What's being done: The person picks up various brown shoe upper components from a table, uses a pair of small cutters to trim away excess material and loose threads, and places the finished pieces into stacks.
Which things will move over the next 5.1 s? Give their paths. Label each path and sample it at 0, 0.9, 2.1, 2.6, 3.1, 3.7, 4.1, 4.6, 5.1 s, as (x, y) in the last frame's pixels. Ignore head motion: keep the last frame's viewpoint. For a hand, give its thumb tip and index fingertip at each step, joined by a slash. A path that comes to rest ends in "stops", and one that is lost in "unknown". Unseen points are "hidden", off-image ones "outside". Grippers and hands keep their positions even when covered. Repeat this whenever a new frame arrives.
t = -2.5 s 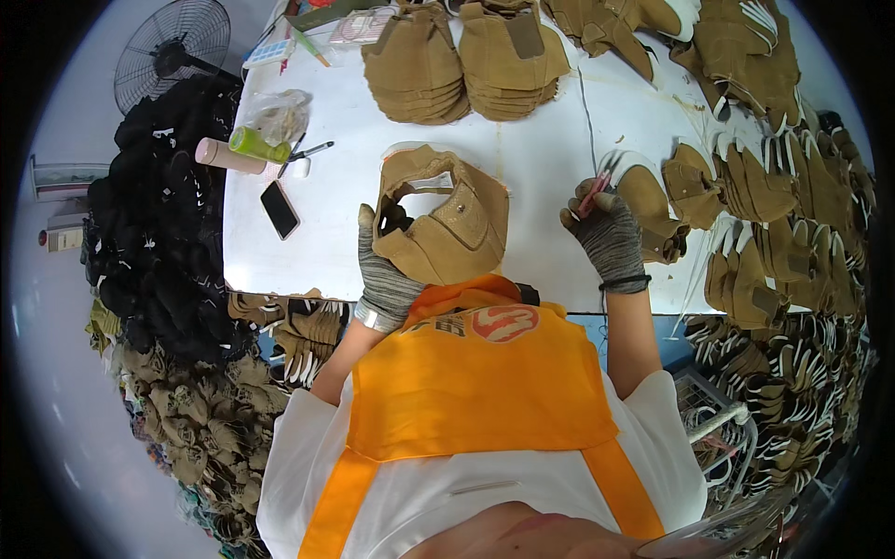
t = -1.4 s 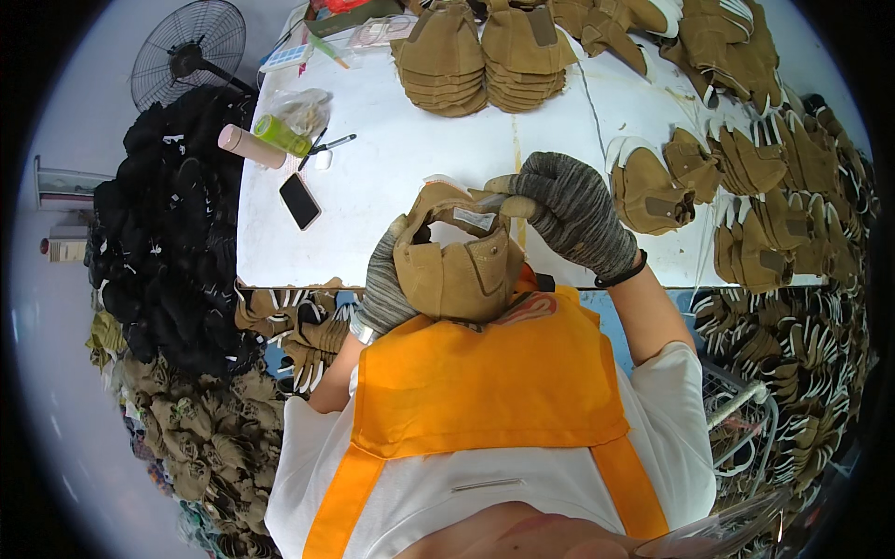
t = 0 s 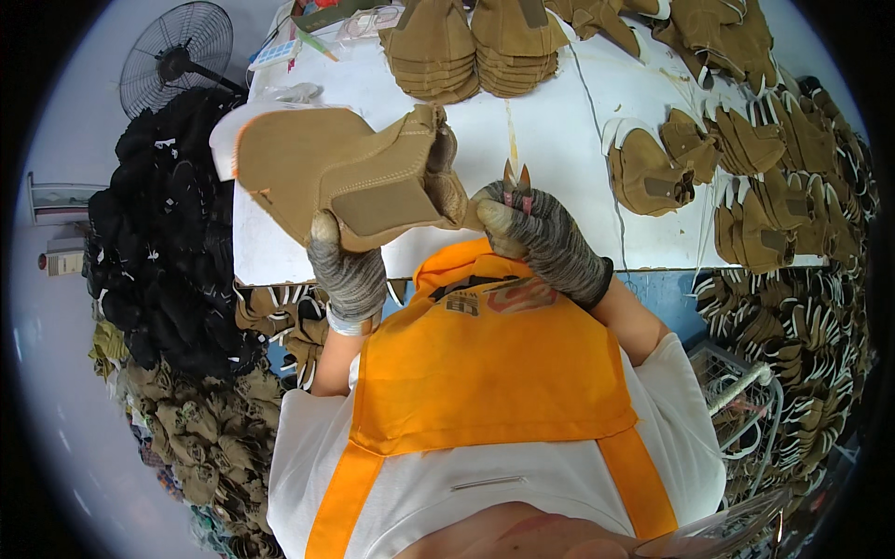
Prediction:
brown shoe upper with white toe edge: (350, 175) (394, 172) (407, 173) (402, 167) (406, 173) (407, 176) (414, 173) stops
pink thread snips: (516, 190) (501, 146) (508, 147) (554, 142) (515, 160) (520, 170) (517, 163) (521, 165) (526, 165)
left hand: (317, 225)/(323, 182) (363, 193)/(374, 165) (375, 183)/(395, 166) (366, 187)/(382, 162) (373, 188)/(379, 166) (374, 189)/(383, 165) (383, 189)/(394, 168) (379, 190)/(394, 170) (385, 185)/(395, 166)
right hand: (486, 210)/(475, 217) (488, 159)/(503, 149) (499, 170)/(509, 161) (526, 157)/(524, 156) (528, 173)/(530, 158) (532, 178)/(540, 170) (529, 177)/(533, 163) (539, 176)/(545, 165) (549, 173)/(551, 168)

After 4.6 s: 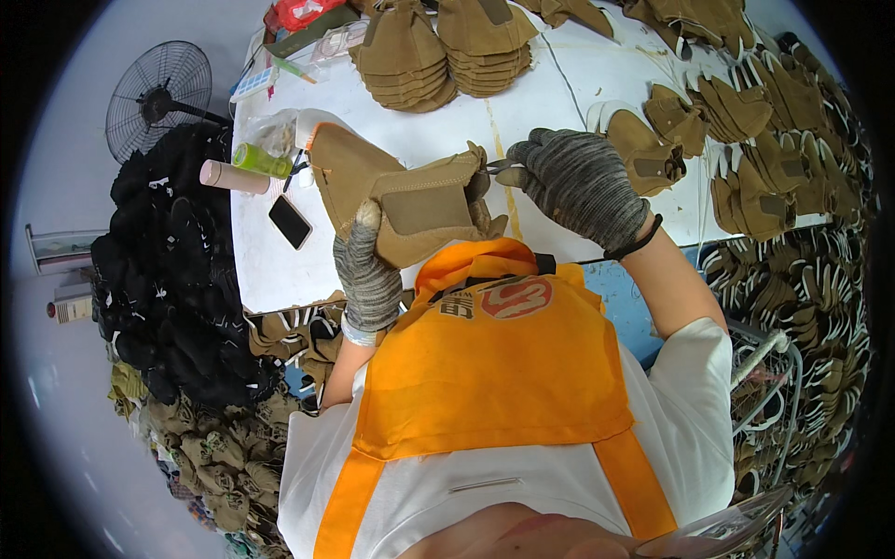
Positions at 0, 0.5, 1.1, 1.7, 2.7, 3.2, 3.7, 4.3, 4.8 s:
brown shoe upper with white toe edge: (396, 193) (399, 187) (389, 170) (396, 184) (370, 160) (369, 160) (416, 218) (395, 205) (405, 207)
pink thread snips: (499, 166) (504, 165) (559, 161) hidden hidden (564, 191) stops
stack of brown shoe uppers: (401, 52) (401, 52) (401, 52) (401, 52) (401, 52) (401, 52) (401, 52) (389, 57) (381, 65)
left hand: (362, 211)/(377, 188) (367, 205)/(377, 184) (320, 203)/(364, 188) (347, 212)/(381, 182) (343, 202)/(354, 160) (328, 200)/(356, 167) (380, 227)/(396, 219) (413, 220)/(408, 214) (407, 222)/(402, 217)
right hand: (520, 174)/(526, 161) (529, 170)/(531, 164) (557, 159)/(563, 154) (528, 178)/(538, 160) (478, 208)/(461, 171) (467, 229)/(447, 198) (497, 104)/(494, 82) (391, 27)/(394, 6) (375, 16)/outside

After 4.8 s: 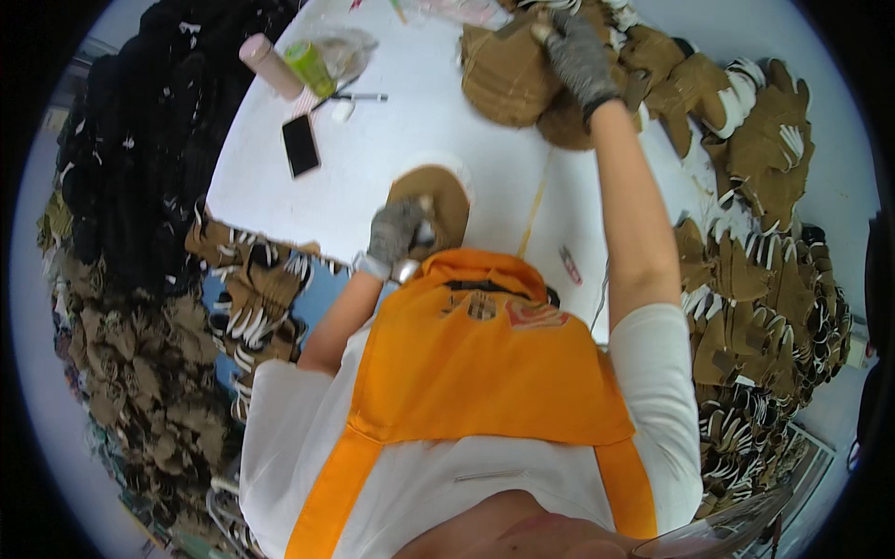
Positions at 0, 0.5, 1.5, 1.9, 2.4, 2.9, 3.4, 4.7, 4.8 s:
stack of brown shoe uppers: (509, 67) (541, 79) (648, 89) (663, 87) (706, 100) (659, 82) (690, 194) stops
brown shoe upper with white toe edge: hidden hidden (547, 44) (535, 56) (517, 60) (515, 64) (518, 62) (593, 85) (586, 91)
left hand: (425, 219)/(421, 210) (425, 202)/(421, 195) (539, 81)/(520, 15) (527, 96)/(506, 31) (518, 100)/(474, 49) (511, 106)/(480, 61) (514, 101)/(492, 60) (540, 130)/(541, 94) (522, 123)/(538, 90)
right hand: (543, 24)/(557, 8) (562, 44)/(578, 22) (626, 74)/(649, 53) (639, 90)/(651, 55) (621, 92)/(644, 61) (635, 70)/(650, 56) (602, 75)/(620, 47) (664, 155)/(678, 140) (655, 173)/(674, 158)

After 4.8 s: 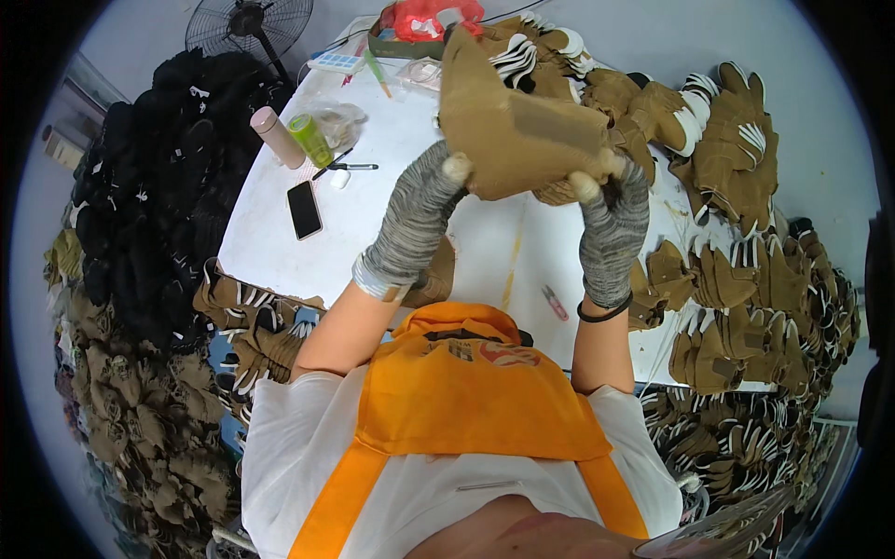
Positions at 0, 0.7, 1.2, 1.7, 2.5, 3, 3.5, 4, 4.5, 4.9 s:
pink thread snips: (554, 302) (554, 302) hidden hidden hidden (544, 292) (512, 289) (483, 316) (491, 316) (492, 314)
brown shoe upper with white toe edge: (512, 129) (447, 171) (450, 193) (456, 200) (463, 247) (447, 258) (450, 268) (455, 276) stops
left hand: (462, 158)/(480, 136) (372, 221)/(421, 170) (393, 262)/(427, 191) (403, 275)/(432, 205) (444, 270)/(456, 228) (420, 277)/(433, 243) (439, 283)/(437, 245) (449, 291)/(444, 254) (451, 294)/(445, 258) (447, 295)/(443, 263)
right hand: (575, 178)/(592, 163) (550, 221)/(539, 184) (479, 243)/(548, 129) (496, 231)/(548, 148) (513, 257)/(549, 195) (546, 296)/(552, 292) (516, 298)/(511, 280) (506, 330)/(497, 307) (511, 331)/(504, 310) (509, 332)/(503, 315)

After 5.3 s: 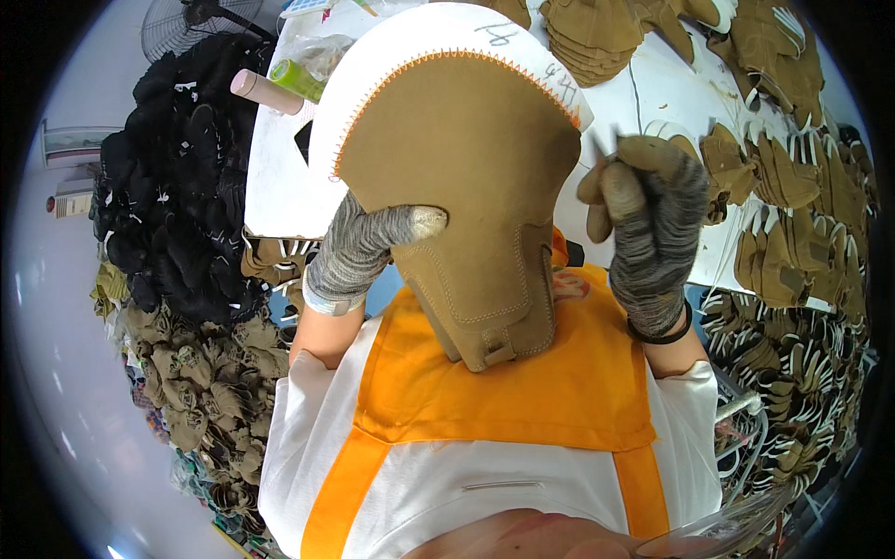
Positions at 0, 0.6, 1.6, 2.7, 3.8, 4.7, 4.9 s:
pink thread snips: (604, 151) (597, 198) (572, 207) (577, 183) (573, 199) (561, 266) (567, 272)
brown shoe upper with white toe edge: (459, 179) (463, 185) (465, 184) (469, 183) (478, 194) (457, 192) (452, 190)
left hand: (437, 218)/(446, 174) (445, 225)/(455, 175) (442, 227)/(454, 181) (448, 219)/(463, 182) (457, 230)/(473, 179) (441, 228)/(444, 195) (440, 229)/(445, 194)
right hand: (610, 186)/(602, 145) (542, 217)/(540, 191) (523, 226)/(525, 212) (531, 211)/(519, 197) (540, 237)/(520, 218) (508, 268)/(512, 214) (505, 275)/(508, 224)

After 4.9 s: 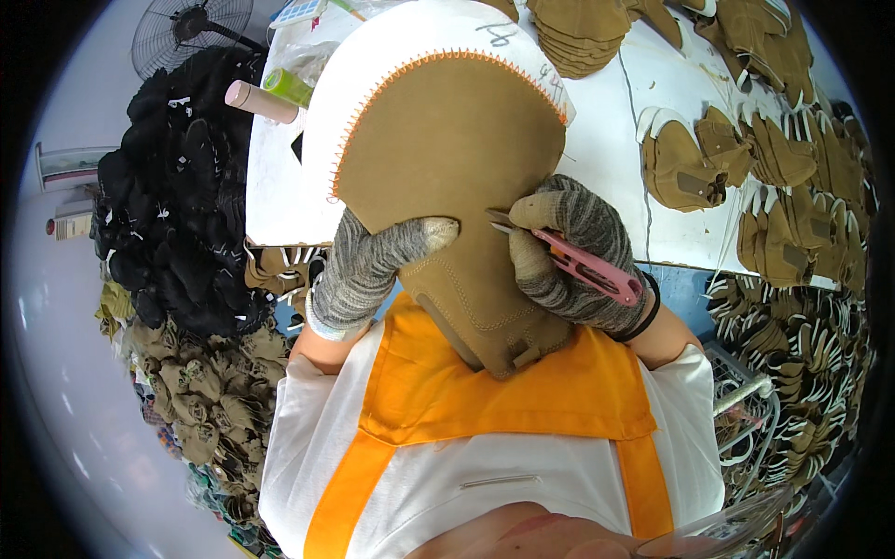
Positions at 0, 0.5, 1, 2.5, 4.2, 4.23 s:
pink thread snips: (571, 257) (575, 259) (563, 276) (582, 275) (564, 311) (564, 310)
brown shoe upper with white toe edge: (450, 182) (456, 183) (460, 187) (461, 183) (470, 187) (470, 187)
right hand: (508, 264)/(508, 212) (517, 238)/(503, 220) (522, 230)/(506, 236) (517, 259)/(508, 236) (539, 285)/(524, 260) (540, 284)/(524, 259)

